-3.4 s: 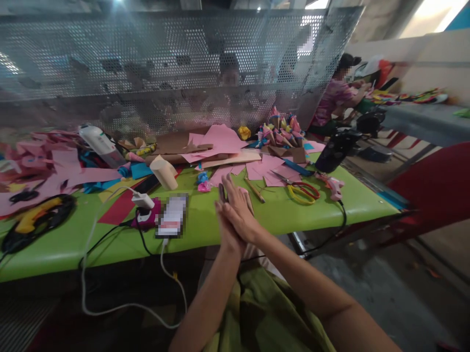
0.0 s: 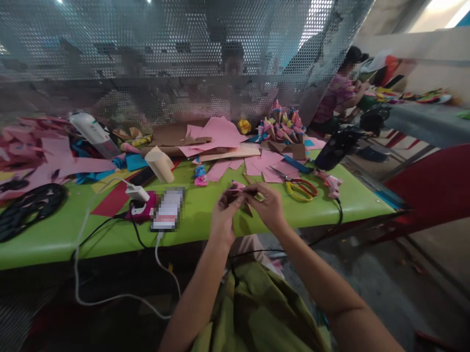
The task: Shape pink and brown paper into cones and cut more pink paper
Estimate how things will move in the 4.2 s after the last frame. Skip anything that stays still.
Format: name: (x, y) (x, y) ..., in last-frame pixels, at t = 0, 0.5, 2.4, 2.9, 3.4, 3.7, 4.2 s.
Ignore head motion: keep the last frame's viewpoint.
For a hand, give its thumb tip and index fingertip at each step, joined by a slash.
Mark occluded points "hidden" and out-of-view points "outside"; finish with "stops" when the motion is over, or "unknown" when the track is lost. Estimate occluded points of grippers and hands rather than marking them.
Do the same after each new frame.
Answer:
pink and brown paper ice cream cone: (241, 197) (242, 191) (248, 185) (248, 186) (248, 189) stops
thin rolled pink paper strip: (240, 192) (250, 195) (244, 190) (243, 192) stops
left hand: (241, 195)/(234, 190) (247, 199)/(230, 180) (247, 189)/(238, 186) (242, 187)/(236, 188) (239, 188)/(237, 193) (240, 188)/(239, 191) (240, 187)/(243, 191)
right hand: (244, 193)/(241, 194) (251, 196)/(251, 196) (252, 191)/(251, 193) (252, 194)/(249, 196) (250, 199)/(247, 200) (252, 199)/(251, 197) (254, 198)/(254, 198)

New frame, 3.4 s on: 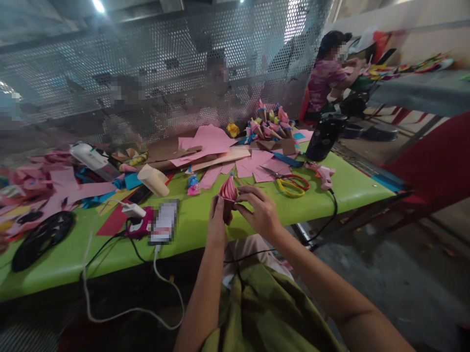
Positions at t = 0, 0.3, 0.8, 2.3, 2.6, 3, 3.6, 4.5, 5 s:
right hand: (236, 204)/(232, 205) (235, 205)/(235, 202) (237, 202)/(237, 203) (235, 216)/(224, 202) (235, 214)/(225, 202) (232, 202)/(229, 196) (230, 203)/(227, 194) (231, 203)/(231, 191) (229, 207)/(233, 189)

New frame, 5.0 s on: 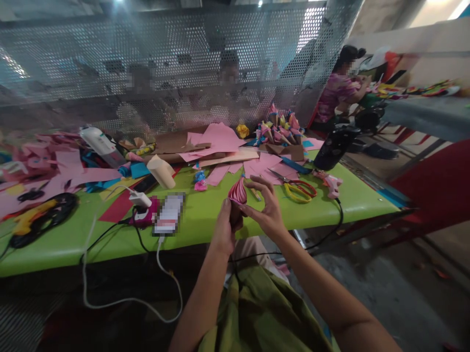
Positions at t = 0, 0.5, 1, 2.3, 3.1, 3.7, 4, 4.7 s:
left hand: (231, 195)/(237, 204) (231, 193)/(242, 201) (231, 194)/(243, 201) (231, 195)/(241, 203) (228, 199)/(236, 202) (234, 199)/(232, 197) (237, 203)/(232, 194) (241, 206)/(225, 192)

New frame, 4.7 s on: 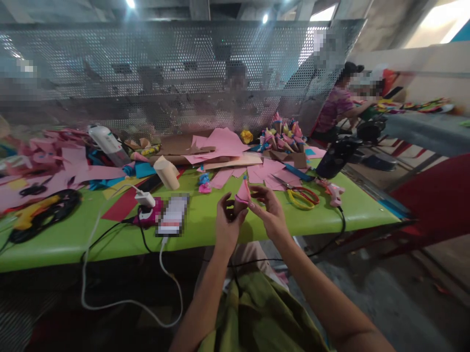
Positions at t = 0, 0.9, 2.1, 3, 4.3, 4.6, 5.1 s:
left hand: (247, 209)/(231, 195) (241, 212)/(227, 195) (238, 212)/(229, 200) stops
right hand: (248, 202)/(252, 191) (242, 204)/(241, 202) (237, 203)/(238, 205) (239, 203)/(242, 203) (237, 205)/(239, 203) (237, 204)/(239, 204) (234, 203)/(235, 203)

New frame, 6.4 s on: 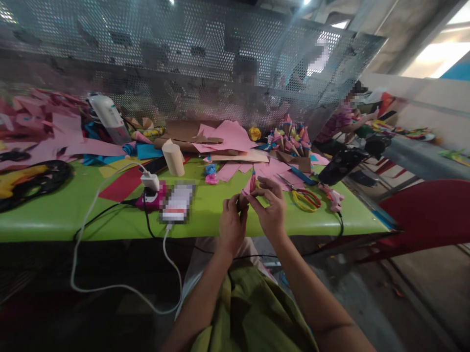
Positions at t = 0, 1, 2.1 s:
pink and brown paper ice cream cone: (248, 191) (246, 193) (234, 193)
thin rolled pink paper strip: (246, 195) (244, 196) (233, 199)
right hand: (249, 194)/(249, 196) (246, 198)/(249, 200) (264, 199)/(265, 194)

